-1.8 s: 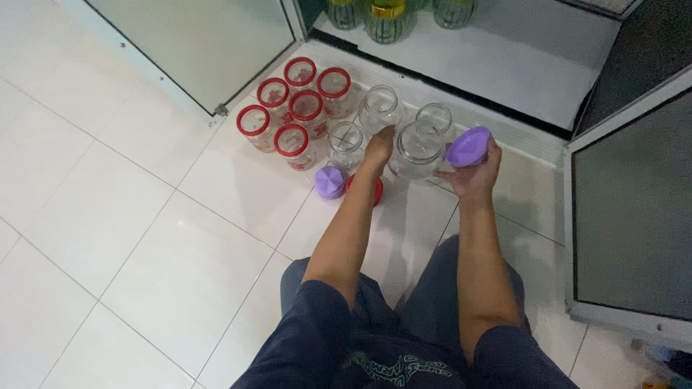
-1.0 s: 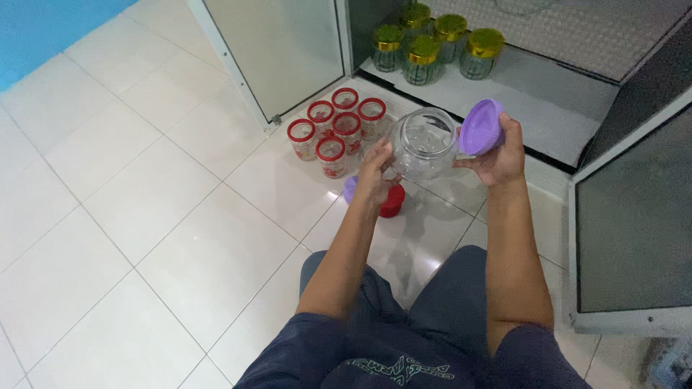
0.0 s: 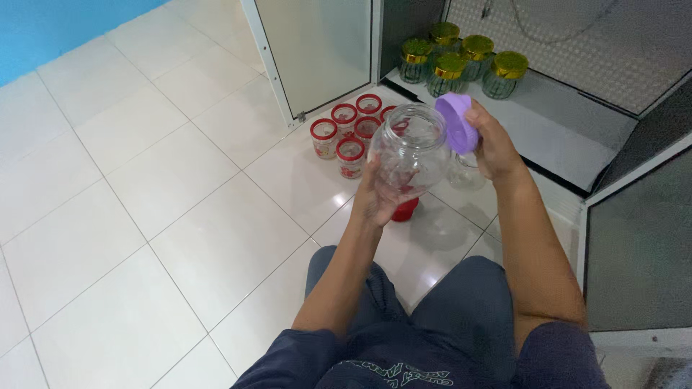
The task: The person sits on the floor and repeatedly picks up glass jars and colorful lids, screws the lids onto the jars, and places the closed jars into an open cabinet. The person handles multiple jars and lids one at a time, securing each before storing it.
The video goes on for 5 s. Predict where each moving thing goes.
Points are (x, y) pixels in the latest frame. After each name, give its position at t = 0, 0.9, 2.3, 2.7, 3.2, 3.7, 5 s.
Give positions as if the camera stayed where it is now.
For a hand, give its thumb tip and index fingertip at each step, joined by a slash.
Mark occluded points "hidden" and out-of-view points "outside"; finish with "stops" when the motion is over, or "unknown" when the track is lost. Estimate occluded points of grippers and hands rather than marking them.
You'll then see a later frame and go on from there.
large round clear glass jar: (410, 152) (410, 180) (411, 179) (409, 177) (404, 169) (400, 160) (399, 144)
large purple faceted lid: (457, 122) (467, 131) (424, 145) (419, 144) (410, 135) (407, 127) (405, 106)
left hand: (374, 161)/(385, 143) (373, 181)/(394, 173) (379, 175)/(397, 167) (377, 171)/(397, 169) (370, 163)/(388, 157) (365, 154)/(384, 143) (366, 137)/(383, 126)
right hand: (471, 111)/(451, 98) (512, 127)/(476, 115) (429, 165)/(451, 102) (417, 170)/(445, 96) (424, 158)/(434, 93) (415, 149)/(433, 91) (416, 148)/(449, 105)

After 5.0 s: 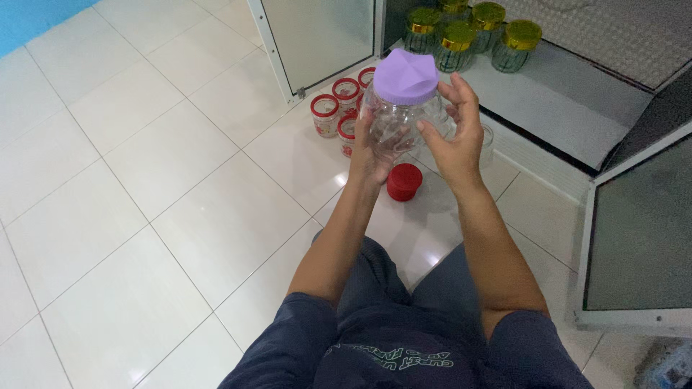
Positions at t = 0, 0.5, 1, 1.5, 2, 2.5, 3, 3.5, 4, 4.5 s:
large round clear glass jar: (400, 119) (402, 119) (409, 121) (410, 119) (406, 122) (400, 134) (403, 147) (406, 148) stops
large purple faceted lid: (407, 77) (409, 77) (416, 78) (415, 76) (410, 79) (404, 95) (408, 110) (412, 113) stops
left hand: (365, 111)/(383, 100) (366, 112)/(384, 103) (372, 115)/(387, 105) (371, 112)/(386, 102) (367, 115)/(386, 103) (363, 130)/(377, 115) (363, 138)/(387, 126) (366, 139)/(388, 126) (371, 142)/(379, 124) (370, 139)/(384, 119)
right hand: (417, 123)/(454, 75) (421, 132)/(446, 89) (451, 98)/(472, 47) (465, 104)/(471, 54) (456, 124)/(470, 78) (456, 125)/(470, 85) (428, 135)/(445, 74) (418, 147)/(454, 85) (410, 146)/(457, 95) (413, 148)/(460, 103)

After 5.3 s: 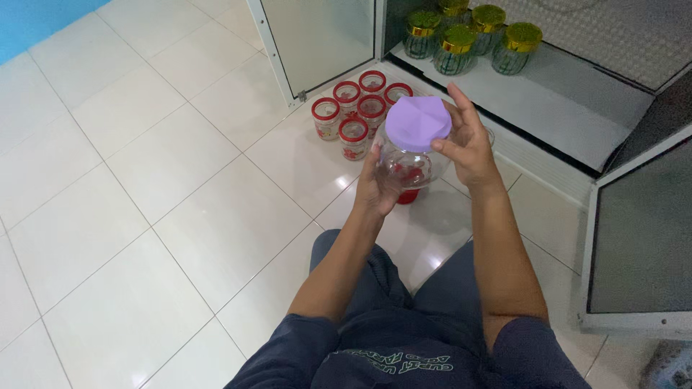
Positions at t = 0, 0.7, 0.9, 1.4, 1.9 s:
right hand: (431, 146)/(450, 87) (413, 146)/(458, 97) (432, 133)/(458, 99) (463, 117)/(440, 102) (465, 116)/(432, 105)

